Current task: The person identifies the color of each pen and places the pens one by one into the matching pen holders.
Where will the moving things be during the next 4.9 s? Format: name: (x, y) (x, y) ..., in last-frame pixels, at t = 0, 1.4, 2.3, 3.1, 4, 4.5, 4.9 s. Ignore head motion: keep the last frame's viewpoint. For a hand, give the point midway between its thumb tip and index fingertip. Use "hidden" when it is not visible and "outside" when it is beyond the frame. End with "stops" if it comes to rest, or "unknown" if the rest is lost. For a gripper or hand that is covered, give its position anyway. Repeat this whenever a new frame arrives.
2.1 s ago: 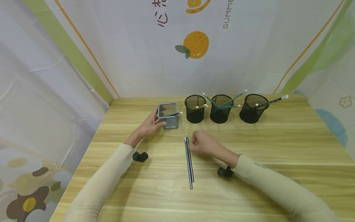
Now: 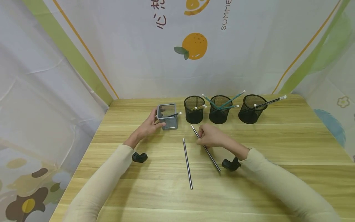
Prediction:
dark blue pencil with white eraser: (206, 149) (216, 128) (211, 114) (188, 105) (179, 105) (175, 108) (172, 111)
right hand: (198, 141) (213, 122) (212, 110) (187, 105) (179, 104) (174, 107) (170, 111)

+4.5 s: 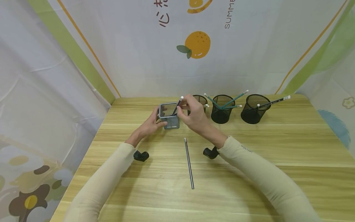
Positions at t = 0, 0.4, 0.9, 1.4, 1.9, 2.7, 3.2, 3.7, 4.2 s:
dark blue pencil with white eraser: (177, 107) (174, 110) (171, 116) (168, 115) stops
right hand: (176, 106) (172, 110) (170, 116) (174, 122) (180, 130) (187, 146) (186, 154) stops

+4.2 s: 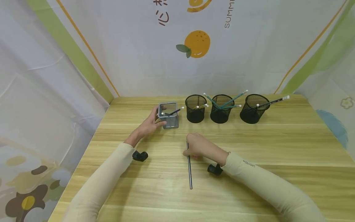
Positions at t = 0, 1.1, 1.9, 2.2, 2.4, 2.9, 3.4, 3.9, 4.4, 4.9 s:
dark blue pencil with white eraser: (189, 164) (193, 158) (192, 136) (191, 129) (192, 125) (193, 116) (191, 110) (183, 102) (175, 100) (172, 105)
right hand: (185, 153) (188, 151) (187, 127) (187, 122) (188, 119) (191, 112) (189, 107) (181, 101) (173, 98) (169, 105)

